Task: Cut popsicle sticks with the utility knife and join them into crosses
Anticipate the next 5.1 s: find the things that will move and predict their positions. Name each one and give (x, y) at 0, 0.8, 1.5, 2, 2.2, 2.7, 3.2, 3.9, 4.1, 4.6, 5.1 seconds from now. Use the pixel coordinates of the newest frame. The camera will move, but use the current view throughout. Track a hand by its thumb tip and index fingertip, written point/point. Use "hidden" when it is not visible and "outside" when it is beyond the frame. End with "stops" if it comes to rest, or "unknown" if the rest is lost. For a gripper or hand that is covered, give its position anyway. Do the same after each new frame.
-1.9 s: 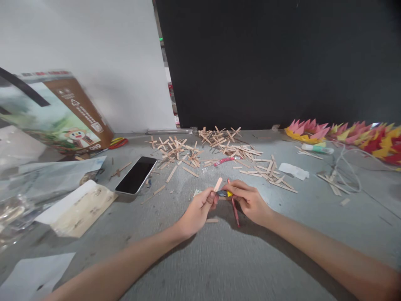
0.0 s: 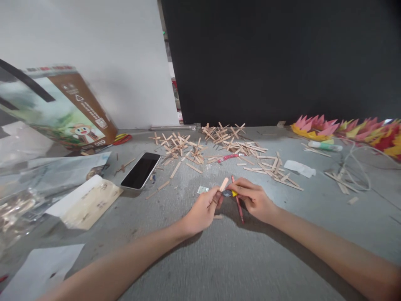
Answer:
yellow utility knife: (234, 194) (234, 193) (234, 193) (233, 192) (233, 193) (234, 192) (234, 192) (234, 194) (234, 193) (233, 193) (238, 186)
wooden popsicle stick: (222, 187) (223, 186) (222, 187) (221, 185) (222, 186) (223, 186) (222, 185) (223, 188) (223, 187) (222, 185) (215, 179)
left hand: (224, 191)/(220, 205) (223, 191)/(219, 205) (222, 191)/(218, 205) (221, 191)/(218, 205) (222, 192)/(219, 205) (222, 191)/(218, 205) (221, 190)/(217, 204) (223, 193)/(218, 207) (223, 192)/(219, 206) (222, 190)/(220, 205) (217, 185)/(220, 186)
right hand: (241, 192)/(223, 189) (240, 192)/(223, 189) (240, 192)/(223, 189) (239, 191)/(223, 189) (239, 192)/(223, 190) (240, 191)/(224, 189) (241, 191)/(224, 188) (241, 193)/(223, 190) (241, 193)/(223, 189) (238, 193)/(223, 187) (240, 188)/(229, 181)

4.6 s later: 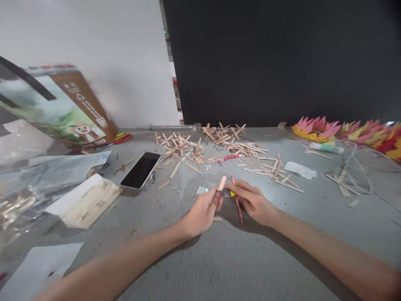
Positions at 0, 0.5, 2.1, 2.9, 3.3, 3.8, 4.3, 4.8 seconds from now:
yellow utility knife: (232, 194) (238, 187) (233, 201) (242, 195) (235, 198) stops
wooden popsicle stick: (221, 186) (215, 180) hidden (225, 185) (219, 182) (226, 186) stops
left hand: (222, 192)/(219, 206) (216, 186)/(220, 187) unknown
right hand: (238, 195)/(223, 188) (239, 189)/(229, 182) (227, 203)/(224, 199) (237, 194)/(229, 183) (233, 199)/(221, 192) (236, 195)/(224, 188) stops

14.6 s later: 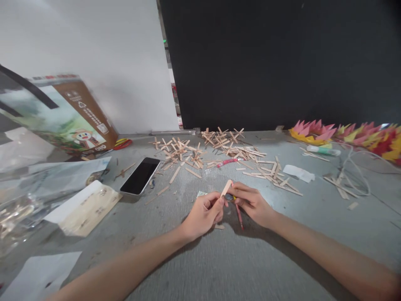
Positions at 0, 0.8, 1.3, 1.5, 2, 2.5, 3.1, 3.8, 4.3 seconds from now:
wooden popsicle stick: (225, 190) (223, 194) (219, 188) (218, 186) (220, 187) (213, 184) (217, 188) (212, 183) (198, 179)
left hand: (225, 198)/(225, 208) (226, 201)/(221, 215) (221, 196)/(220, 208) (220, 192)/(223, 197) (221, 193)/(215, 198) (216, 190)/(218, 188) (217, 197)/(219, 191) (214, 189)/(212, 192) (204, 181)/(198, 186)
right hand: (234, 198)/(222, 194) (234, 198)/(221, 195) (236, 196)/(225, 192) (236, 197)/(226, 192) (237, 196)/(226, 190) (228, 199)/(221, 192) (228, 202)/(220, 203) (230, 194)/(225, 190) (227, 199)/(228, 198)

